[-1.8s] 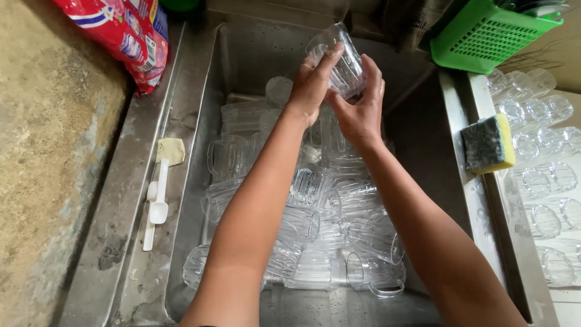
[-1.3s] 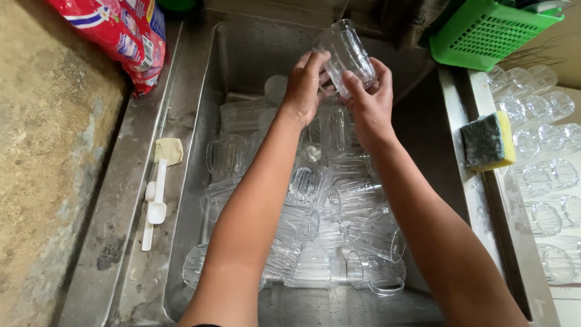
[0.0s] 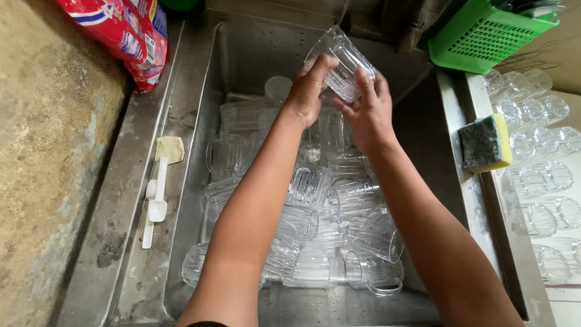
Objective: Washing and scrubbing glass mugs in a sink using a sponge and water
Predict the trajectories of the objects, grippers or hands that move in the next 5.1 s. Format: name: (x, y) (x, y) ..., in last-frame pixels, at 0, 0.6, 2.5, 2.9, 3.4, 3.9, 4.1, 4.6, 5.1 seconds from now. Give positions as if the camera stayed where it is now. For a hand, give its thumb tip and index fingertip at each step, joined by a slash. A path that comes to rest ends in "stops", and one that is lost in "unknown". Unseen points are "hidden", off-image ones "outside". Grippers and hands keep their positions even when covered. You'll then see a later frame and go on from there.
clear glass mug with handle: (340, 64) (376, 77) (419, 154) (425, 152) (450, 153) outside outside outside outside
left hand: (333, 60)/(340, 61) (320, 64)/(325, 76) outside (352, 146)/(342, 138) (343, 182)/(338, 173) (343, 189)/(338, 186) (344, 192)/(337, 189) (337, 193)/(329, 191) (339, 194)/(331, 193)
right hand: (361, 70)/(362, 66) (381, 83)/(400, 39) (415, 175)/(431, 134) (422, 168)/(443, 129) (440, 168)/(478, 130) outside outside outside outside

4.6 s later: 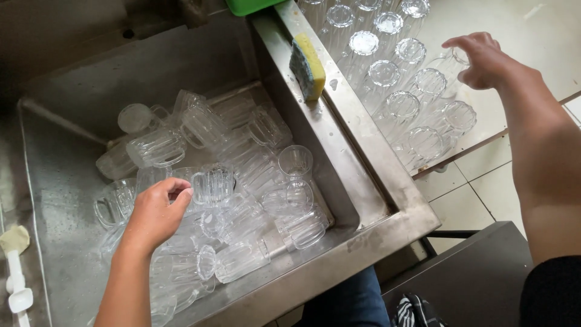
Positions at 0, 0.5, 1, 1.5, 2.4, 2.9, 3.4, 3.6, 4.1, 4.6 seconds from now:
clear glass mug with handle: (451, 65) (460, 61) (437, 45) (428, 40) hidden hidden hidden hidden hidden hidden
yellow and green sponge: (308, 67) (308, 67) (308, 67) (308, 67) (313, 68) (275, 87) (250, 109) (241, 113) (192, 134) (187, 130)
clear glass mug with handle: hidden hidden hidden hidden hidden hidden (119, 251) (106, 251) (168, 170) (153, 161)
left hand: (188, 192)/(193, 190) (191, 191)/(196, 191) (190, 192)/(196, 195) (191, 194)/(197, 198) (189, 224)/(175, 206) (172, 262)/(157, 246) (115, 299)/(129, 301) (77, 257)/(85, 265) (117, 161)/(163, 157) (155, 152)/(150, 132)
right hand: (469, 76)/(446, 46) (445, 53)/(479, 21) (439, 58)/(436, 22) (442, 62)/(446, 7) (314, 74)/(329, 58) (279, 88)/(291, 80) (261, 122)/(254, 83) (247, 128)/(237, 102) (188, 151)/(185, 117) (184, 153)/(184, 116)

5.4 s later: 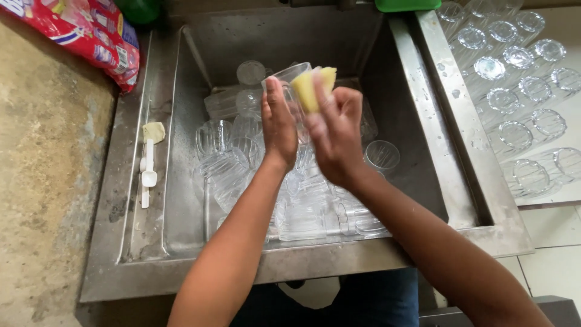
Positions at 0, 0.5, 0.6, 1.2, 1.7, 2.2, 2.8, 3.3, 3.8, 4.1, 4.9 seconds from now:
yellow and green sponge: (313, 86) (323, 73) (320, 83) (314, 72) (281, 109) (298, 74) (290, 88) (293, 80) (320, 64) (286, 98) (303, 70)
clear glass mug with handle: (292, 98) (298, 106) (298, 104) (291, 105) (270, 92) (276, 103) (270, 98) (267, 92) (295, 101) (279, 95) (288, 107)
left hand: (270, 81)/(284, 82) (276, 85)/(289, 85) (269, 83)/(289, 81) (281, 74)/(282, 81) (234, 78)/(248, 77) (234, 76)/(276, 70) (232, 80)/(241, 74) (220, 72)/(253, 61) (270, 78)/(284, 80) (249, 83)/(268, 75) (262, 83)/(281, 84)
right hand: (307, 121)/(312, 85) (320, 105)/(318, 75) (318, 109)/(320, 76) (311, 87)/(309, 65) (287, 126)/(283, 97) (291, 105)/(290, 76) (286, 120)/(283, 88) (293, 107)/(287, 82) (313, 74)/(311, 62) (286, 118)/(282, 90) (298, 102)/(293, 77)

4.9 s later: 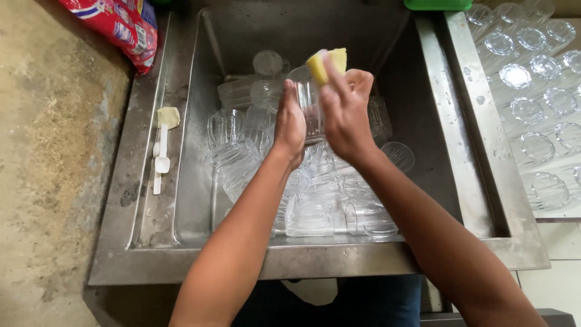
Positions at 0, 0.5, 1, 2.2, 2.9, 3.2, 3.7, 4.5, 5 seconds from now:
yellow and green sponge: (327, 65) (309, 91) (347, 86) (313, 94) (328, 80) (326, 77) (306, 91) (326, 72) (306, 94)
clear glass mug with handle: (310, 103) (295, 91) (321, 97) (304, 90) (301, 98) (303, 100) (302, 103) (304, 103) (296, 101)
left hand: (287, 76)/(303, 78) (273, 78)/(282, 75) (305, 94)/(295, 86) (290, 72)/(285, 71) (277, 69)/(298, 70) (282, 69)/(310, 76) (283, 70)/(310, 77) (285, 73)/(307, 79) (280, 69)/(299, 82)
right hand: (321, 98)/(319, 71) (310, 117)/(308, 88) (311, 108)/(342, 67) (316, 112)/(310, 84) (327, 88)/(322, 73) (317, 106)/(318, 83) (310, 114)/(302, 88) (324, 99)/(316, 74) (309, 118)/(301, 95)

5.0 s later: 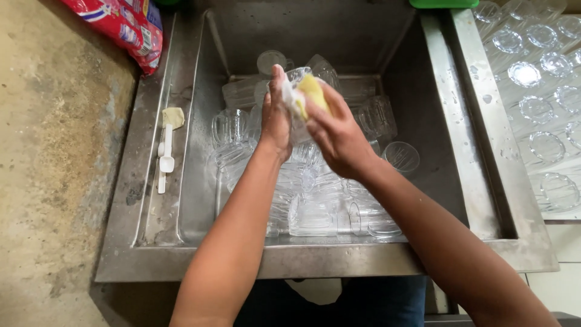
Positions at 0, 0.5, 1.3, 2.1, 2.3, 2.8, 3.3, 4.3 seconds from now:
yellow and green sponge: (309, 95) (343, 65) (357, 62) (338, 65) (327, 75) (296, 103) (312, 90) (294, 123)
clear glass mug with handle: (299, 102) (318, 101) (326, 108) (317, 107) (309, 106) (301, 96) (310, 103) (265, 96)
left hand: (282, 70)/(302, 83) (317, 83)/(325, 85) (317, 83)/(313, 81) (289, 74)/(295, 77) (287, 74)/(310, 71) (278, 72)/(301, 72) (289, 74)/(317, 80) (233, 76)/(263, 75)
right hand: (311, 119)/(304, 96) (357, 65)/(334, 52) (353, 84)/(356, 55) (337, 88)/(329, 68) (324, 102)/(326, 72) (310, 124)/(306, 95) (320, 116)/(317, 86) (298, 131)/(290, 117)

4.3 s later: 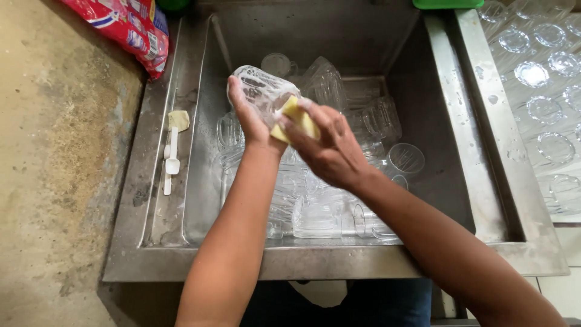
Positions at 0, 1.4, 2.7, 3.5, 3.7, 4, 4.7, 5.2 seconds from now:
yellow and green sponge: (293, 121) (311, 108) (298, 96) (338, 96) (328, 113) (346, 111) (350, 114) (347, 121)
clear glass mug with handle: (265, 94) (273, 96) (289, 86) (315, 98) (317, 101) (323, 107) (327, 110) (332, 113)
left hand: (232, 74)/(263, 73) (240, 68)/(273, 74) (259, 71)/(277, 77) (331, 119)/(311, 70) (330, 131)/(329, 76) (334, 140)/(342, 85) (336, 141)/(347, 88) (338, 147)/(351, 95)
right hand: (298, 128)/(289, 115) (308, 122)/(308, 118) (305, 122)/(301, 94) (360, 112)/(341, 99) (350, 125)/(328, 114) (340, 127)/(331, 121) (334, 127)/(332, 122) (349, 136)/(347, 133)

